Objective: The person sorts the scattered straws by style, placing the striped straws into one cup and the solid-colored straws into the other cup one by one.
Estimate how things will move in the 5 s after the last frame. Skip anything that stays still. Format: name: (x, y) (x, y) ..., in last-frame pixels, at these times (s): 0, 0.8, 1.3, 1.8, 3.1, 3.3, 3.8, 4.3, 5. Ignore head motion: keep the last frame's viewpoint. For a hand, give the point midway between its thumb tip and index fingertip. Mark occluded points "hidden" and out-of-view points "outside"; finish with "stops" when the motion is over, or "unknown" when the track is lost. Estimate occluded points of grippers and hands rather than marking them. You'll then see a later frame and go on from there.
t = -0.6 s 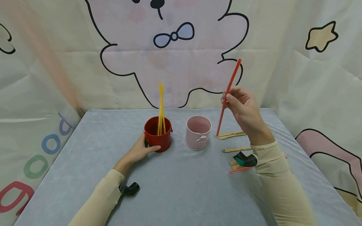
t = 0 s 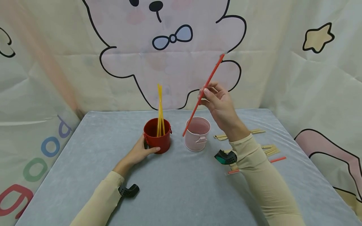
red wrapped straw: (203, 94) (177, 95) (172, 104) (170, 115) stops
right hand: (207, 89) (181, 89) (177, 98) (172, 112) (197, 105) (205, 112) (222, 125) (235, 142) (260, 160)

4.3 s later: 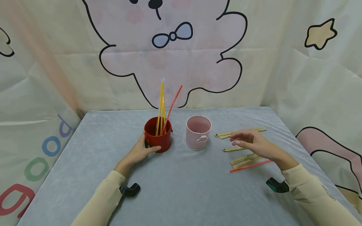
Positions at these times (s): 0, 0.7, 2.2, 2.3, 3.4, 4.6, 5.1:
red wrapped straw: (256, 165) (256, 165) (258, 162) (257, 160) (233, 139) (185, 90) (179, 94)
right hand: (236, 141) (262, 159) (258, 165) (258, 162) (233, 137) (191, 86) (185, 88)

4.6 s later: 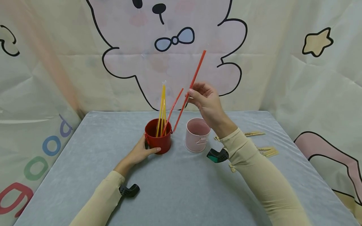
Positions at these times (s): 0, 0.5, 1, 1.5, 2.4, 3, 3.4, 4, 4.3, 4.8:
red wrapped straw: (188, 94) (182, 96) (177, 108) (175, 112) (173, 114) stops
right hand: (192, 89) (186, 91) (181, 104) (176, 112) (175, 112) (187, 108) (198, 107) (214, 111) (222, 112) (231, 116)

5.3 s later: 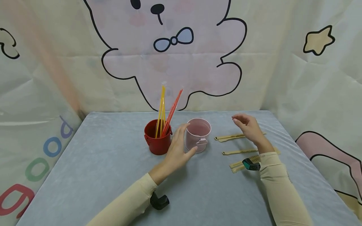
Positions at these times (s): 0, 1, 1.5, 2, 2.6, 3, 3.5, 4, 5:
straw in brown paper wrapper: (239, 134) (239, 134) (237, 134) (236, 134) (238, 135) (237, 127) (234, 119) (240, 108) (217, 117)
right hand: (236, 119) (240, 130) (240, 134) (240, 136) (240, 136) (241, 129) (237, 120) (242, 111) (218, 119)

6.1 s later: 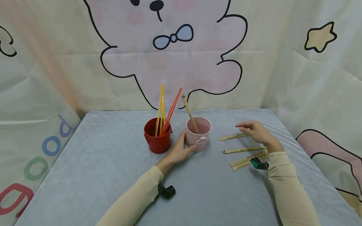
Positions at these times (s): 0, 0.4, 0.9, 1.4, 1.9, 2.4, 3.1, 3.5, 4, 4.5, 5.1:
straw in brown paper wrapper: (243, 136) (243, 136) (243, 136) (243, 137) (240, 125) (237, 121) (238, 114) (243, 108) (247, 107) (221, 116) (212, 118)
right hand: (241, 128) (243, 134) (243, 137) (244, 137) (241, 126) (237, 122) (238, 115) (244, 109) (247, 107) (224, 116) (216, 120)

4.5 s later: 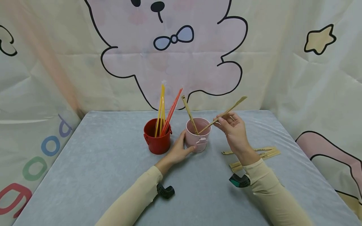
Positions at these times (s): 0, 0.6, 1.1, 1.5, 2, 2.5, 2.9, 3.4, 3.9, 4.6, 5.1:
straw in brown paper wrapper: (221, 117) (212, 119) (206, 119) stops
straw in brown paper wrapper: (255, 149) (255, 149) (255, 149) (255, 149) (255, 149) (255, 149) (246, 149) (246, 150) (247, 146) (243, 136) (241, 134)
right hand: (224, 117) (216, 121) (224, 117) (242, 125) (248, 133) (250, 149) (252, 152) (251, 152) (251, 149) (247, 138) (244, 136)

